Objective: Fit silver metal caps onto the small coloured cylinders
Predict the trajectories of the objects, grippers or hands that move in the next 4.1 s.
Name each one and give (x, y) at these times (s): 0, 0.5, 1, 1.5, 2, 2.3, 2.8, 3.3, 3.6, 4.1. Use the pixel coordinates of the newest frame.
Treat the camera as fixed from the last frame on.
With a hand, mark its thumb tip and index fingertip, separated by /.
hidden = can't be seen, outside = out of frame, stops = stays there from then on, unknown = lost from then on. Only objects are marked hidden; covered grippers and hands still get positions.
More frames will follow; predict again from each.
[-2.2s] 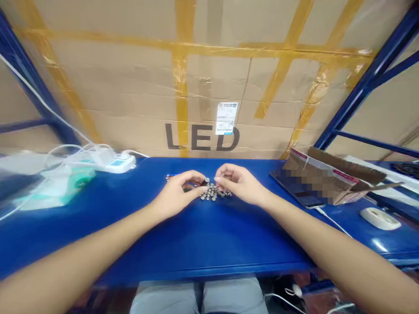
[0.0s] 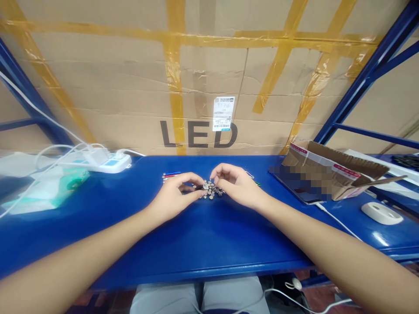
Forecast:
silver button cell: hidden hidden hidden (212, 187) (208, 178) (209, 178) (206, 188) (203, 185) hidden hidden
right hand: (213, 182)/(212, 181) (215, 198)/(212, 199) (217, 197)/(214, 200) (213, 190)/(212, 190) (210, 177)/(209, 176) (210, 178)/(208, 173) (206, 192)/(202, 188) (214, 190)/(209, 187) (210, 199)/(204, 197) (209, 193)/(209, 193)

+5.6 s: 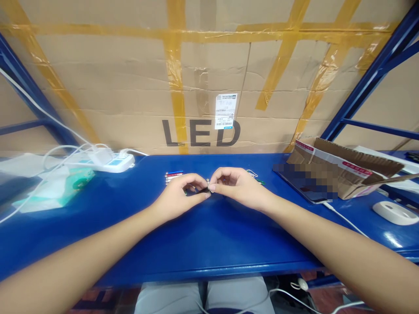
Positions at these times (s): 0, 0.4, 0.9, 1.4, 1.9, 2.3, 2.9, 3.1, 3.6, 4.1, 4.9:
black cylinder: (202, 190) (203, 190) (196, 179) (198, 182) (199, 183) (198, 182) (198, 182) (199, 183) (199, 185) (202, 188) (203, 191)
silver button cell: hidden hidden hidden hidden hidden hidden hidden (214, 183) (210, 180) (209, 185) (208, 191)
left hand: (211, 194)/(208, 190) (211, 195)/(208, 189) (205, 182)/(199, 178) (207, 187)/(202, 181) (208, 187)/(202, 183) (207, 186)/(202, 182) (207, 186)/(202, 182) (208, 187)/(202, 183) (208, 189)/(204, 184) (211, 193)/(207, 187) (213, 196)/(209, 191)
right hand: (208, 187)/(211, 187) (209, 179)/(211, 181) (212, 195)/(208, 193) (213, 194)/(208, 194) (213, 196)/(211, 193) (219, 193)/(216, 194) (219, 189)/(214, 193) (217, 181)/(213, 183) (210, 181)/(212, 177) (208, 189)/(210, 183) (207, 196)/(207, 187)

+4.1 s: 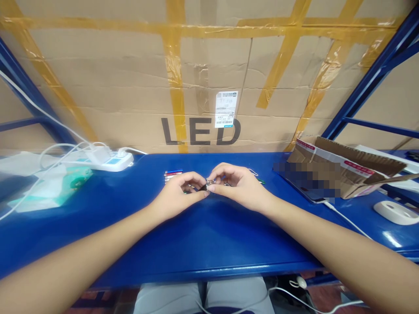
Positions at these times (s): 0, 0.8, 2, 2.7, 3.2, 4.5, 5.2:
black cylinder: (202, 188) (203, 190) (202, 186) (202, 186) (203, 185) (205, 197) (199, 199)
silver metal end cap: hidden hidden (231, 178) (225, 173) (213, 177) (211, 196) (209, 196)
left hand: (211, 192)/(207, 187) (213, 196)/(209, 191) (209, 191)/(205, 185) (211, 192)/(206, 186) (211, 190)/(208, 185) (214, 189)/(209, 205) (212, 190)/(208, 202)
right hand: (208, 188)/(210, 183) (207, 195)/(207, 187) (239, 182)/(231, 181) (228, 176)/(226, 175) (218, 179)/(210, 179) (214, 199)/(216, 202) (214, 199)/(215, 201)

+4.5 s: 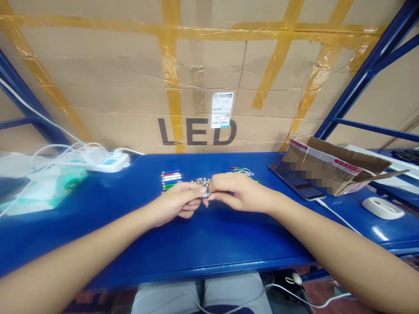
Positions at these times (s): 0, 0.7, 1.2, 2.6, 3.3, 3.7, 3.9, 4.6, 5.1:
black cylinder: (202, 196) (196, 198) (197, 195) (195, 189) hidden hidden hidden hidden (156, 164)
silver metal end cap: (208, 195) (205, 195) (207, 190) (204, 185) hidden hidden hidden hidden (162, 164)
left hand: (210, 188)/(206, 204) (208, 189)/(205, 201) (207, 187)/(208, 198) (208, 188)/(206, 196) (201, 175)/(201, 187) (199, 173)/(202, 184) (200, 174)/(202, 183) (188, 164)/(192, 166) (162, 166)/(164, 164)
right hand: (211, 198)/(212, 201) (210, 197)/(212, 200) (212, 190)/(213, 198) (208, 176)/(218, 191) (237, 179)/(230, 177) (233, 175)/(232, 176) (232, 171)/(231, 172) (233, 178)/(232, 179) (222, 180)/(220, 182)

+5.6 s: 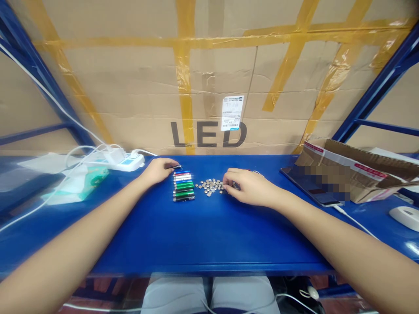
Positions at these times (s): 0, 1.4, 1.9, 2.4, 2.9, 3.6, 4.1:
blue cylinder: (182, 172) (183, 170) (197, 168) (210, 176) (213, 193) stops
left hand: (175, 170)/(179, 166) (184, 171)/(180, 171) (199, 170)/(200, 167) (212, 181)/(212, 179) (217, 198)/(220, 193) stops
right hand: (228, 186)/(227, 189) (228, 185)/(227, 189) (225, 192)/(221, 193) (223, 186)/(221, 186) (226, 181)/(224, 180) (221, 183)/(218, 185) (218, 186)/(217, 181)

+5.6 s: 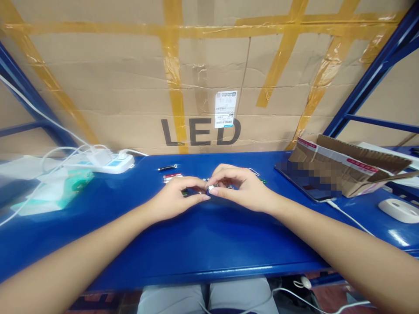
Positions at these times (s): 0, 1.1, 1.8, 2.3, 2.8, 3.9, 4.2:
silver button cell: hidden hidden (215, 186) (217, 177) (215, 178) (213, 190) (211, 194)
right hand: (211, 192)/(207, 188) (220, 188)/(215, 187) (218, 187)/(217, 186) (219, 178)/(218, 179) (215, 182)/(210, 176) (210, 198)/(211, 192) (210, 201)/(209, 193)

